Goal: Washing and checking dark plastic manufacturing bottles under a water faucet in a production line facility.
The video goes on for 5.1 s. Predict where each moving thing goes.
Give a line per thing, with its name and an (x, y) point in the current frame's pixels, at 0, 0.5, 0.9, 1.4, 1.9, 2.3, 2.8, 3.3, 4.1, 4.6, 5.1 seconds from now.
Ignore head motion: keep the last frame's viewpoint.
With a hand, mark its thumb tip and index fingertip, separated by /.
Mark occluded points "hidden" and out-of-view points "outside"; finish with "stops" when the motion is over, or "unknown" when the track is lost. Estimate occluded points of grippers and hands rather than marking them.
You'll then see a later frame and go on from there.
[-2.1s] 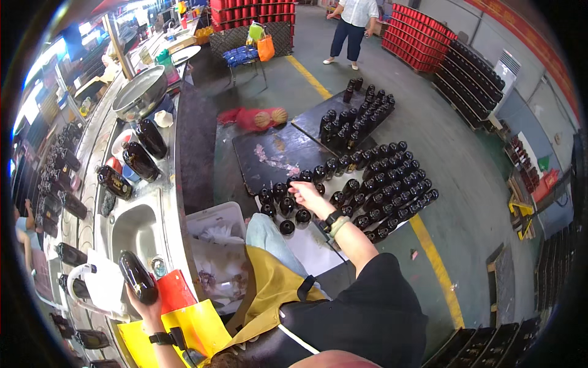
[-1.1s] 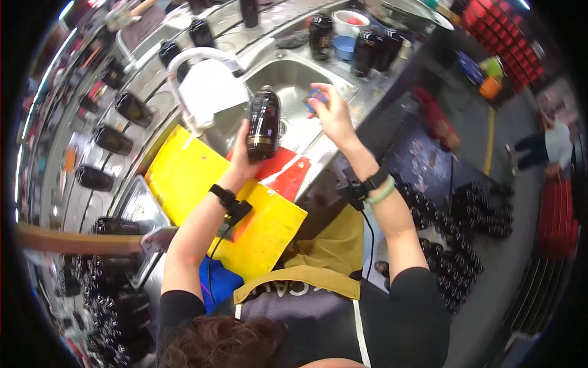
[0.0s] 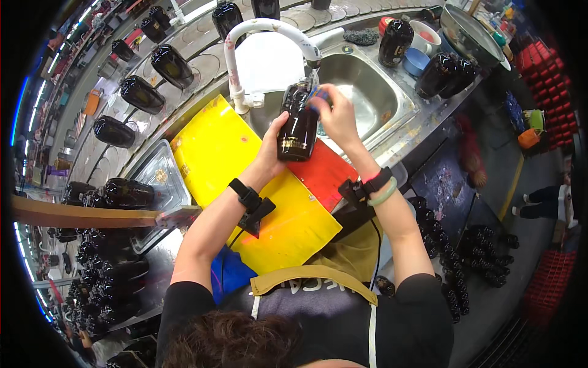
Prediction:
dark glossy bottle: (298, 122) (303, 126) (302, 127) (303, 126) (309, 125) (309, 125) (307, 128) (311, 130) stops
small blue scrubbing pad: (318, 98) (323, 98) (319, 105) (319, 102) (335, 87) (324, 87) (324, 84) (318, 88) (320, 85) stops
left hand: (286, 112)/(307, 117) (292, 113)/(311, 120) (294, 113)/(312, 120) (294, 116)/(311, 123) (310, 128)/(306, 129) (315, 133)/(303, 124) (315, 133)/(301, 125) (324, 136)/(300, 126) stops
right hand: (315, 97)/(318, 92) (318, 98)/(319, 93) (318, 102)/(319, 97) (317, 103)/(318, 95) (328, 85)/(334, 83) (320, 90)/(326, 86) (314, 87)/(321, 83) stops

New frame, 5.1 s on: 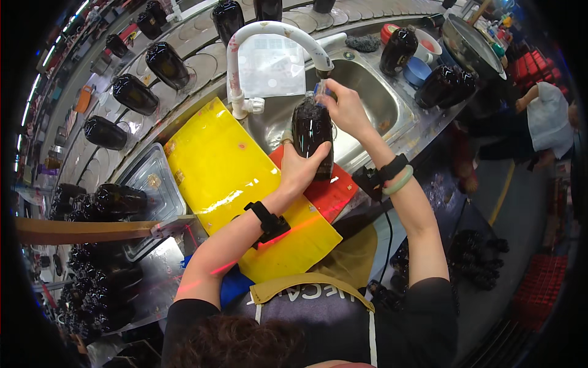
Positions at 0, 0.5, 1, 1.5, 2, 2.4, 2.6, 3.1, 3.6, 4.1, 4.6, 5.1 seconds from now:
dark glossy bottle: (312, 136) (310, 136) (307, 138) (308, 137) (301, 141) (296, 139) (300, 136) (302, 139) (309, 138) (310, 142) stops
small blue scrubbing pad: (321, 90) (318, 90) (318, 90) (325, 93) (315, 95) (313, 89) (318, 85) (313, 84) (328, 92) (331, 95) (328, 101) (328, 102)
left hand: (326, 145)/(302, 132) (325, 145)/(300, 136) (322, 143)/(302, 139) (312, 142)/(299, 130) (309, 143)/(295, 129) (305, 139)/(290, 123) (309, 137)/(292, 124) (314, 139)/(296, 124) (321, 148)/(297, 121) (318, 148)/(300, 136) (316, 147)/(301, 140) (318, 148)/(301, 142)
right hand: (320, 96)/(322, 89) (317, 99)/(318, 93) (319, 96)/(319, 89) (319, 95)/(321, 85) (313, 99)/(315, 92) (309, 97)/(311, 89) (311, 95)/(314, 88) (308, 96)/(312, 91) (323, 95)/(325, 86) (327, 99)/(329, 92) (329, 100)/(331, 93) (326, 105)/(327, 98)

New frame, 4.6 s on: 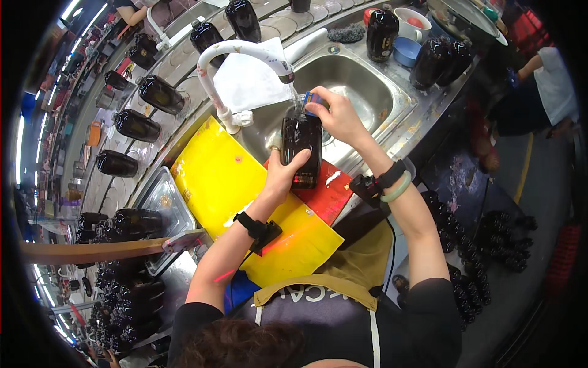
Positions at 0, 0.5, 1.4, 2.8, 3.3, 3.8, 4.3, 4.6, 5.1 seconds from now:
dark glossy bottle: (301, 145) (302, 146) (301, 146) (300, 144) (293, 130) (300, 116) (287, 93) (285, 92) (290, 118)
small blue scrubbing pad: (312, 100) (312, 102) (319, 96) (324, 106) (313, 110) (320, 84) (335, 104) (323, 116) (326, 100)
left hand: (307, 149)/(295, 143) (309, 150)/(296, 146) (302, 150)/(295, 142) (295, 141)/(301, 141) (281, 121)/(299, 124) (280, 107)/(290, 107) (274, 84)/(289, 87) (286, 89)/(296, 85) (239, 103)/(291, 99)
right hand: (313, 99)/(314, 91) (311, 105)/(311, 97) (313, 102)/(315, 95) (318, 112)/(318, 105) (308, 113)/(310, 105) (315, 86)/(320, 80) (329, 104)/(334, 105) (322, 111)/(316, 110) (331, 90)/(319, 92)

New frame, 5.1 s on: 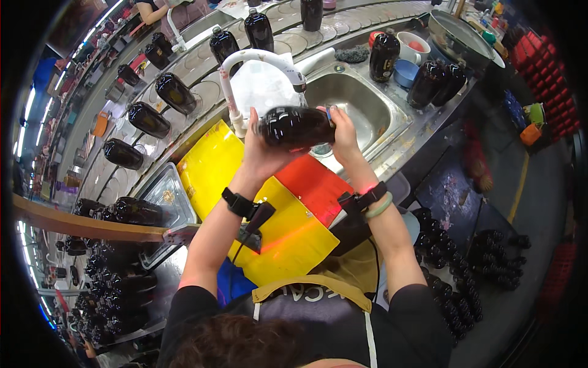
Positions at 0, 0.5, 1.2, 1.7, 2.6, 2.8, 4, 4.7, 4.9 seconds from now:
dark glossy bottle: (296, 127) (298, 164) (289, 163) (296, 164) (304, 155) (306, 153) (318, 148) stops
small blue scrubbing pad: (329, 114) (296, 104) (311, 118) (309, 122) hidden hidden hidden hidden hidden
left hand: (253, 108)/(299, 109) (299, 153)/(308, 159) (280, 152)/(293, 154) (301, 151)/(303, 148) unknown
right hand: (334, 105)/(323, 106) (294, 101)/(292, 106) (304, 116)/(307, 114) (305, 125)/(309, 122) (312, 111)/(314, 109) (308, 113)/(309, 110) (324, 106)/(326, 99) (320, 109)/(324, 102) (318, 112)/(324, 105)

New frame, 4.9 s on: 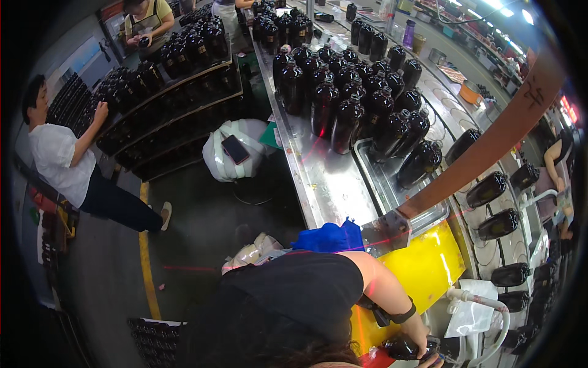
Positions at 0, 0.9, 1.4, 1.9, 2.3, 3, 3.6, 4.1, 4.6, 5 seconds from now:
small blue scrubbing pad: hidden outside (430, 364) (431, 362) (422, 367) (436, 360) (435, 355) (435, 355) (437, 357) (436, 350)
right hand: (438, 353)/(439, 354) (437, 358)/(437, 361) (434, 358)/(433, 360) (435, 357)/(433, 357) (428, 362)/(429, 361) (436, 357)/(434, 358) (434, 353)/(434, 355) stops

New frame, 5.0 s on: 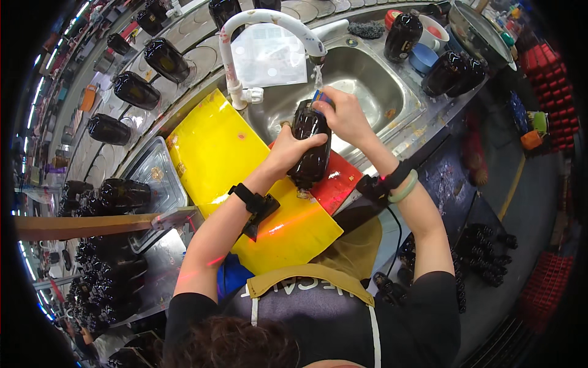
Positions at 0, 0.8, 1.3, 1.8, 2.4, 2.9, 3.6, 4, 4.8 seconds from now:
dark glossy bottle: (310, 144) (314, 145) (312, 144) (311, 144) (315, 145) (323, 144) (313, 147) (312, 145) (319, 147)
small blue scrubbing pad: (321, 98) (325, 98) (321, 99) (321, 100) (324, 98) (341, 91) (328, 96) (328, 92) (326, 100)
left hand: (327, 137)/(308, 126) (331, 137)/(310, 127) (328, 136)/(309, 126) (331, 137)/(311, 127) (334, 141)/(311, 128) (338, 143)/(314, 126) (332, 143)/(309, 129) (329, 141)/(306, 130) (335, 143)/(307, 131)
right hand: (322, 98)/(326, 95) (324, 102)/(327, 96) (321, 101)/(323, 95) (321, 102)/(325, 96) (324, 99)/(327, 94) (335, 94)/(340, 94) (325, 100)/(330, 97) (324, 94)/(330, 92) (326, 101)/(330, 97)

